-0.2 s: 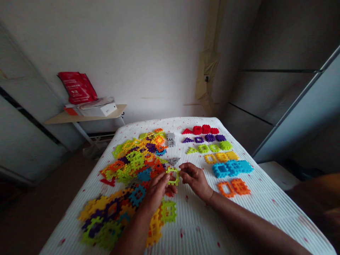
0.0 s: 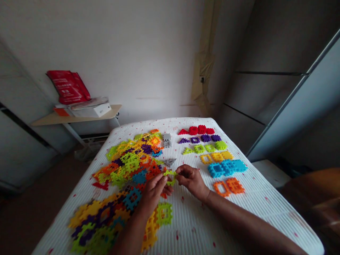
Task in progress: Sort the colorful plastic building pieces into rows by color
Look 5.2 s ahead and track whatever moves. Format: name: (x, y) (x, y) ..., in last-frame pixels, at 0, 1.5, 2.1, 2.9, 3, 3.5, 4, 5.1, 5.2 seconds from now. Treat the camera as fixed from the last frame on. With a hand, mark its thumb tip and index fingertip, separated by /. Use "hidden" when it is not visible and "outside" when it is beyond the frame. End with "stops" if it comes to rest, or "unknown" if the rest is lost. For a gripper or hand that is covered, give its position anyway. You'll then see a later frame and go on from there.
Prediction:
lime green square piece: (169, 176) (171, 175) (170, 177) (195, 147) (198, 143) (199, 147) stops
left hand: (169, 177)/(171, 176) (168, 182)/(166, 169) (167, 179)/(163, 181) (164, 175)/(162, 174) (164, 176)/(163, 175) (163, 176)/(162, 176) (164, 176)/(162, 176) (129, 171)/(130, 163) (129, 171)/(128, 162)
right hand: (177, 177)/(177, 175) (177, 185)/(171, 171) (176, 180)/(174, 173) (193, 152)/(197, 143) (197, 147)/(202, 140) (198, 149)/(201, 142) (198, 149)/(201, 143) (180, 181)/(178, 173) (179, 185)/(177, 178)

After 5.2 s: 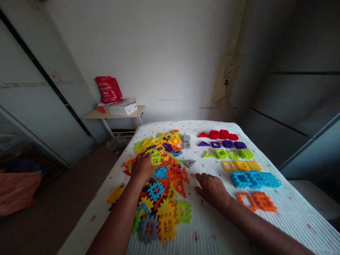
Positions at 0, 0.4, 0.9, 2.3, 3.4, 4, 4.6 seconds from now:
lime green square piece: (156, 159) (163, 161) (185, 173) (221, 150) (223, 150) (223, 150) hidden
lime green square piece: hidden hidden hidden hidden (157, 155) (185, 169) (219, 146)
left hand: (153, 165)/(152, 157) (161, 167)/(159, 159) (180, 179)/(180, 167) (178, 178)/(177, 165) (155, 153)/(154, 156) (182, 166)/(182, 169) (173, 172)/(174, 170)
right hand: (199, 187)/(197, 180) (195, 176)/(192, 171) (190, 179)/(181, 167) (228, 155)/(217, 144) (202, 176)/(192, 166) (189, 176)/(183, 162) (221, 152)/(216, 140)

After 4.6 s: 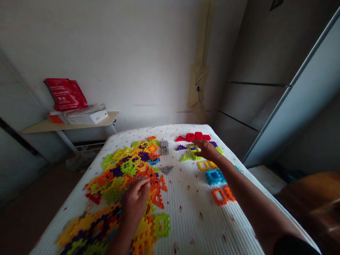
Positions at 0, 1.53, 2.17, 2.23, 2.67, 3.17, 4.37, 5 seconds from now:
lime green square piece: hidden hidden (128, 168) (128, 167) (128, 167) (131, 166) (174, 183) (197, 152)
left hand: (148, 184)/(150, 181) (139, 179)/(142, 175) (123, 173)/(124, 164) (123, 173)/(124, 165) (123, 173)/(124, 165) (128, 171)/(129, 159) (166, 193)/(167, 171) (162, 193)/(165, 174)
right hand: (196, 154)/(191, 143) (202, 156)/(193, 146) (180, 203)/(171, 201) (180, 203)/(172, 201) (181, 203)/(173, 201) (181, 203)/(172, 198) (181, 186)/(171, 173) (202, 156)/(194, 146)

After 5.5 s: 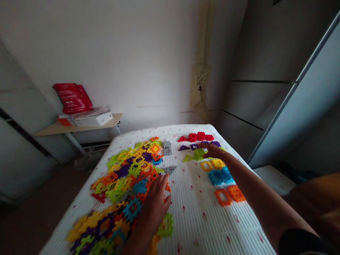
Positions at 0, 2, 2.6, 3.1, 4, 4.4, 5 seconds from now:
lime green open square frame: hidden (165, 178) (170, 183) (173, 183) stops
left hand: (166, 194)/(168, 175) (163, 180)/(160, 178) (170, 185)/(165, 184) (171, 186)/(167, 184) stops
right hand: (206, 157)/(197, 146) (184, 203)/(179, 198) (177, 190)/(172, 178) (180, 190)/(175, 177) (182, 188)/(177, 172) stops

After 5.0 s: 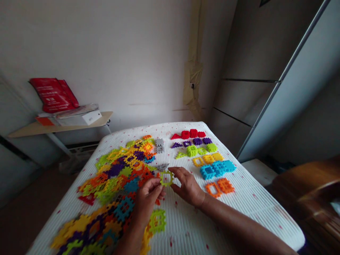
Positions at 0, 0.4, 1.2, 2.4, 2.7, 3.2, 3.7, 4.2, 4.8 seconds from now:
lime green square piece: (201, 150) (201, 150) (201, 149) (198, 143) (192, 146) (190, 148) hidden hidden hidden
right hand: (174, 185)/(169, 170) (173, 186)/(167, 171) (205, 153)/(199, 146) (202, 148)/(193, 139) (196, 150)/(187, 142) (195, 154)/(185, 143) (190, 159)/(185, 152) (190, 157)/(187, 152) (196, 157)/(192, 151)

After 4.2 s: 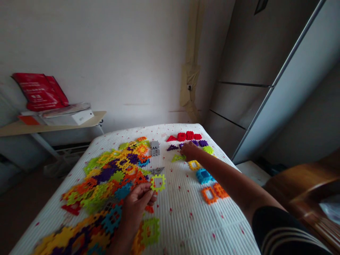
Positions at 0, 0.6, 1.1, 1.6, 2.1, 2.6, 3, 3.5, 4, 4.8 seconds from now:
lime green open square frame: (158, 183) (158, 183) (158, 183) (158, 183) (158, 183) (156, 182) (159, 180) (189, 151) (186, 153) (187, 154)
stack of lime green square pieces: (184, 154) (190, 155) (193, 154) (195, 154) (199, 152) stops
right hand: (186, 160)/(183, 155) (192, 160)/(188, 154) (196, 157)/(191, 153) (198, 156)/(192, 154) (195, 151)/(188, 147) (162, 191)/(157, 175) (164, 183)/(155, 172) (194, 155)/(184, 146) (190, 157)/(184, 148) (207, 143)/(204, 141)

